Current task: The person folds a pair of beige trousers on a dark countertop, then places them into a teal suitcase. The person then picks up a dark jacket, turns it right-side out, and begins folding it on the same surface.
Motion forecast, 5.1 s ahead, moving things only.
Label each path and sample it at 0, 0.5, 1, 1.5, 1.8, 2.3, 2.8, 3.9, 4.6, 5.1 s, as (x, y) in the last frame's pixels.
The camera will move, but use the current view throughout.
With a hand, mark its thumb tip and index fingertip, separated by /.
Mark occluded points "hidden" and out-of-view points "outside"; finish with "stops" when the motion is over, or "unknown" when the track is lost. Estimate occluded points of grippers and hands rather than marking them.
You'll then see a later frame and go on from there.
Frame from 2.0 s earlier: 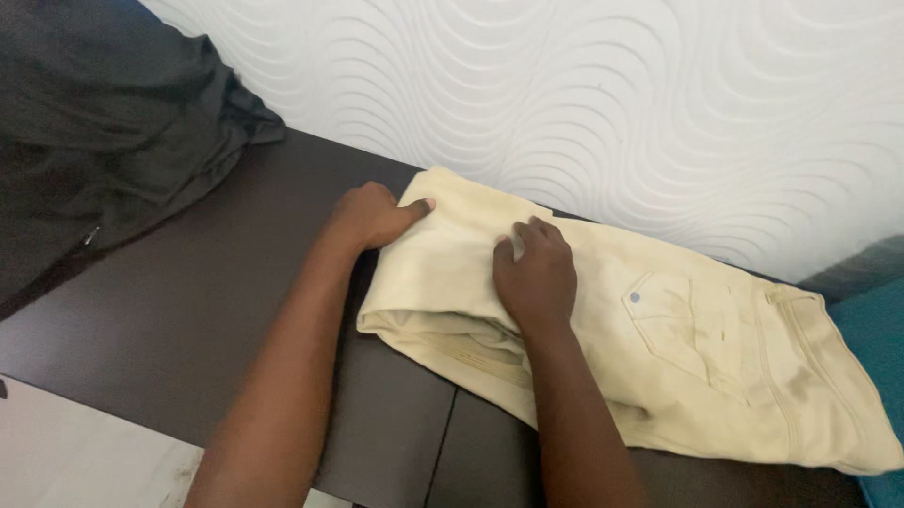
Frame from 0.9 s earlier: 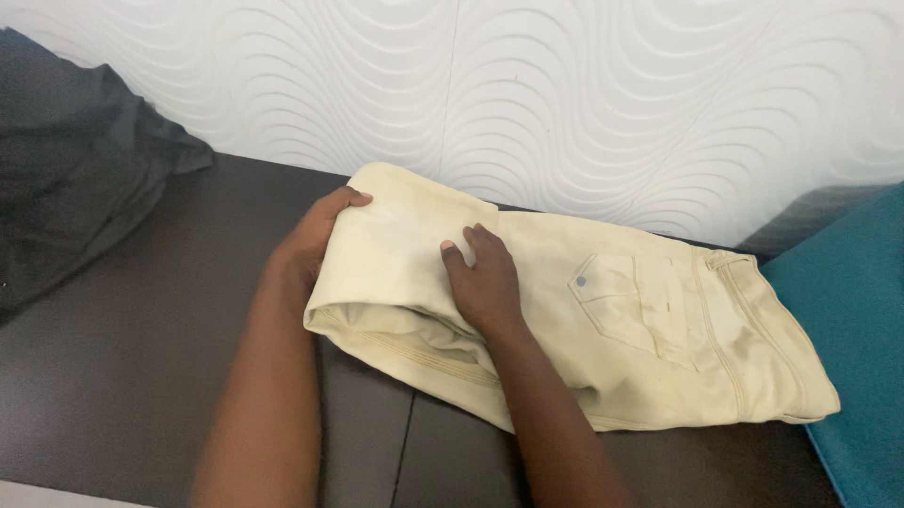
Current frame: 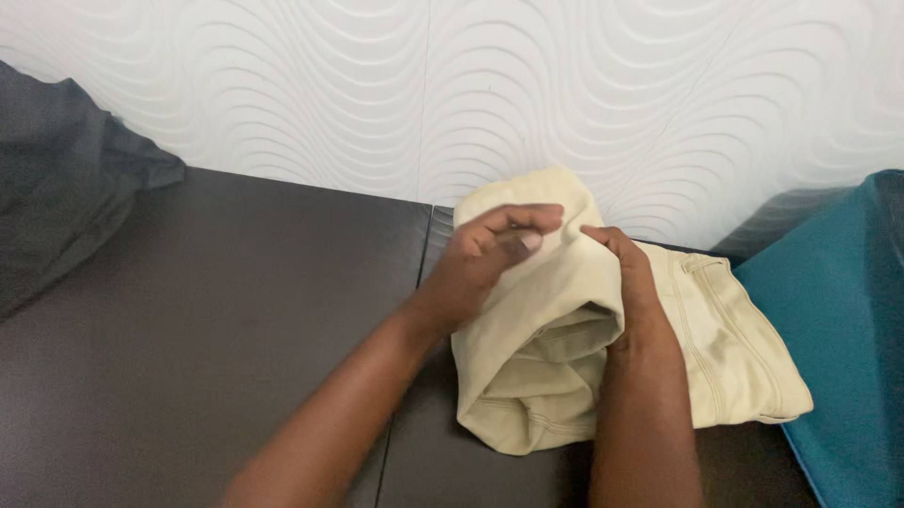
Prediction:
beige trousers: (593, 325) (605, 337) (616, 343) (574, 322) (533, 301) (568, 309) (558, 325) (570, 355) (562, 375) (568, 391)
left hand: (532, 239)/(556, 221) (567, 338)/(536, 252) (495, 254)/(463, 242) (470, 227)/(465, 246) (484, 210)/(516, 201) (585, 307)/(573, 253) (604, 341)/(570, 277) (555, 241)/(518, 239) (548, 238)/(526, 261) (604, 259)/(585, 254)
right hand: (592, 226)/(558, 235) (653, 269)/(660, 269) (531, 271)/(559, 241) (536, 264)/(559, 248) (563, 239)/(526, 222) (677, 212)/(608, 222) (611, 297)/(599, 279) (621, 344)/(635, 309) (618, 370)/(616, 377) (625, 413)/(628, 360)

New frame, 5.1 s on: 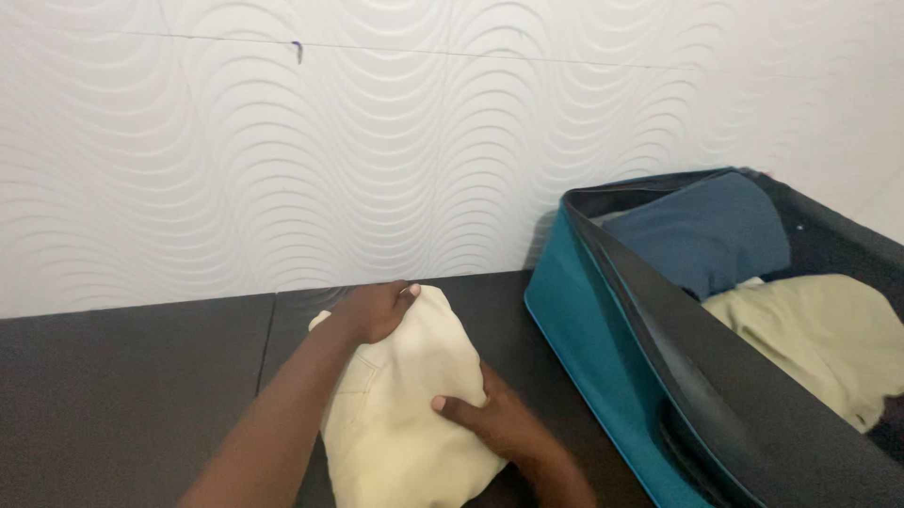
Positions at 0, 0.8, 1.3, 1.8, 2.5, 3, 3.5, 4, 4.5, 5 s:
beige trousers: (407, 402) (858, 236) (898, 310) (871, 322) (903, 326) (895, 324) (897, 320) (876, 331) (833, 318) hidden
left hand: (415, 284)/(409, 285) outside/(864, 40) (846, 297)/(805, 249) (850, 319)/(793, 251) (782, 273)/(781, 245) (821, 292)/(795, 257) (812, 299)/(797, 261) (807, 303)/(794, 268) (748, 189)/(747, 179) (429, 291)/(422, 301)
right hand: (435, 403)/(446, 361) (873, 278)/(839, 277) (884, 323)/outside (887, 267)/outside (815, 302)/(864, 297) (815, 304)/(849, 303) (842, 279)/(901, 265) (800, 294)/(837, 291) (757, 290)/(801, 284) (608, 231)/(643, 225)

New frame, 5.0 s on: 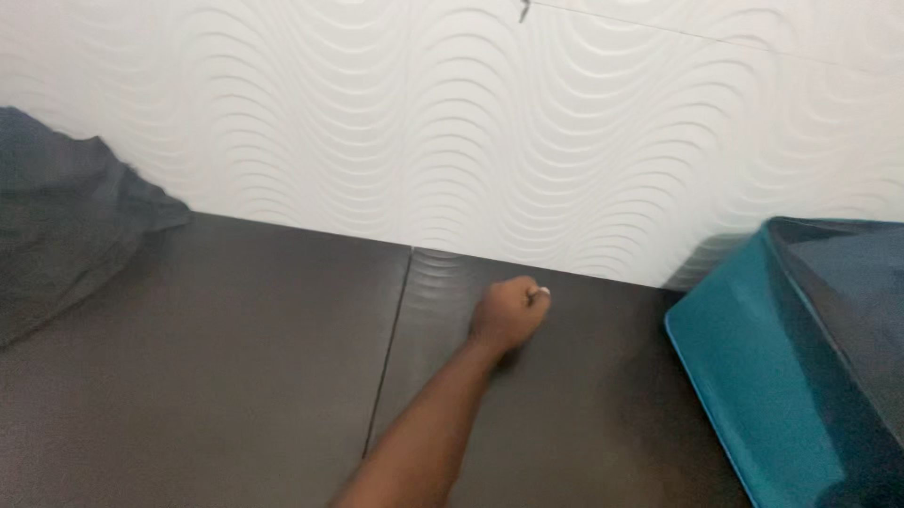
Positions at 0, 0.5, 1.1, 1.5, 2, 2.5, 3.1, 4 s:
black trousers with patterned waistband: (68, 212) (68, 212) (68, 212) (68, 212) (68, 212) (68, 212) (68, 212) outside
left hand: (542, 291)/(530, 299) (522, 291)/(514, 306) (515, 274)/(513, 283) (509, 275)/(510, 286) (383, 266)/(374, 278) (366, 262)/(359, 281) (346, 255)/(347, 270) (166, 281)/(124, 262)
right hand: (755, 274)/(797, 276) (696, 261)/(721, 273) (528, 280)/(515, 290) (521, 278)/(509, 288) (498, 274)/(502, 301) (484, 277)/(490, 306) (351, 250)/(339, 258) (332, 269)/(331, 283)

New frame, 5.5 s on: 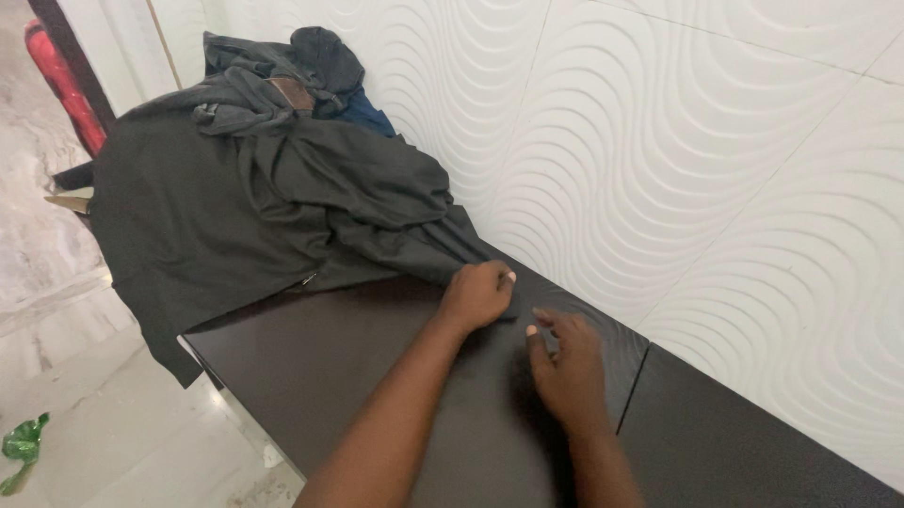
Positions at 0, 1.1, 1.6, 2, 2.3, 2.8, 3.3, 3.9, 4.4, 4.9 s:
black trousers with patterned waistband: (275, 212) (268, 215) (278, 213) (285, 220) (301, 229) (314, 275) (330, 278) (383, 310) (443, 346) (542, 376)
left hand: (514, 276)/(508, 274) (454, 268)/(433, 258) (469, 258)/(453, 266) (490, 271)/(473, 281) (510, 294)/(498, 299) (535, 344)/(529, 347) (456, 265)/(431, 243) (515, 312)/(517, 299) (547, 344)/(551, 321) (649, 384)/(645, 365)
right hand: (533, 335)/(539, 314) (503, 335)/(521, 336) (501, 337)/(521, 340) (487, 338)/(508, 347) (518, 303)/(517, 319) (540, 309)/(537, 301) (559, 297)/(558, 346) (507, 304)/(520, 283) (555, 347)/(569, 346) (678, 411)/(671, 420)

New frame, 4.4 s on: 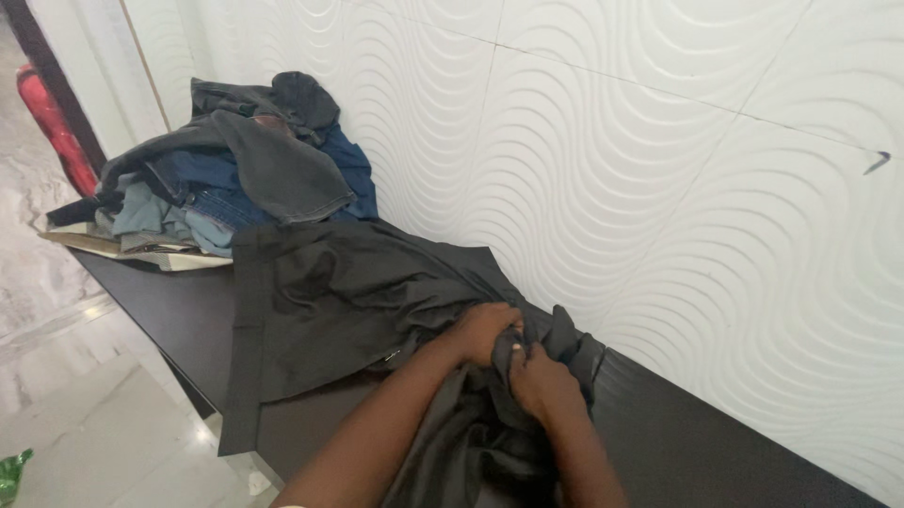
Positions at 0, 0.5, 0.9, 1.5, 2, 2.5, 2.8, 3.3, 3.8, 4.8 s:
black trousers with patterned waistband: (410, 339) (487, 358) (568, 385) (717, 475) outside (800, 479) (770, 486) (770, 446) (762, 460) (764, 489)
left hand: (514, 348)/(517, 327) (606, 383)/(602, 366) (674, 376)/(685, 382) (621, 384)/(588, 336) (781, 455)/(730, 409) (666, 333)/(688, 322) (648, 360)/(674, 323) (607, 315)/(599, 272) (594, 316)/(604, 287) (659, 381)/(661, 346)
right hand: (519, 350)/(534, 351) (629, 405)/(626, 415) (679, 396)/(685, 373) outside outside (689, 482)/(752, 416) (733, 458)/(717, 472) (884, 382)/(852, 384) (779, 418)/(765, 403) (762, 388)/(731, 376)

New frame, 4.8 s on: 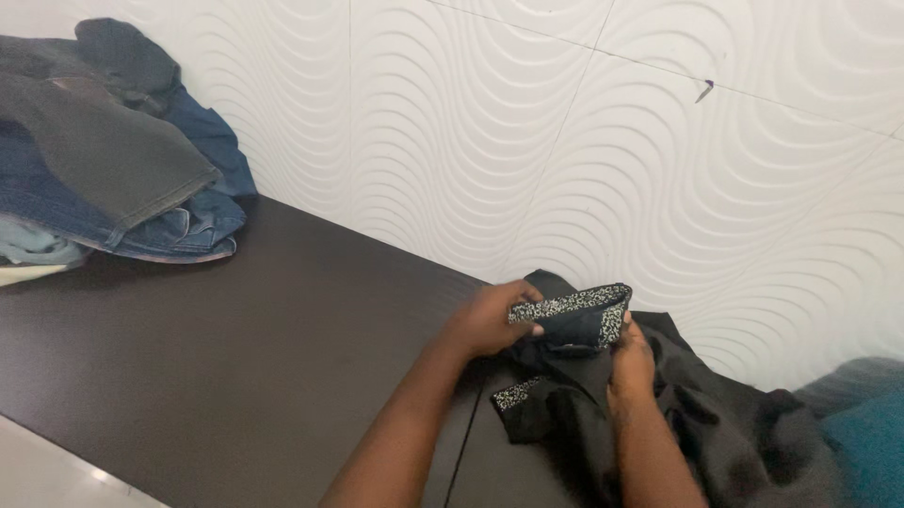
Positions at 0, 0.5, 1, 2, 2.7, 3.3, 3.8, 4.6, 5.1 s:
black trousers with patterned waistband: (636, 402) (628, 417) (620, 407) (617, 407) (627, 419) (624, 427) (607, 428) (610, 395) (599, 400)
left hand: (541, 329)/(539, 295) (550, 300)/(546, 299) (548, 338)/(541, 317) (601, 320)/(599, 301) (582, 346)/(563, 323) (574, 317)/(563, 298) (563, 319)/(565, 305) (551, 303)/(551, 296) (542, 311)/(533, 303)
right hand: (628, 313)/(605, 307) (549, 323)/(569, 271) (590, 322)/(592, 313) (654, 300)/(644, 285) (670, 333)/(670, 322) (667, 315)/(666, 313) (564, 321)/(567, 292) (760, 353)/(757, 336) (680, 333)/(680, 320)

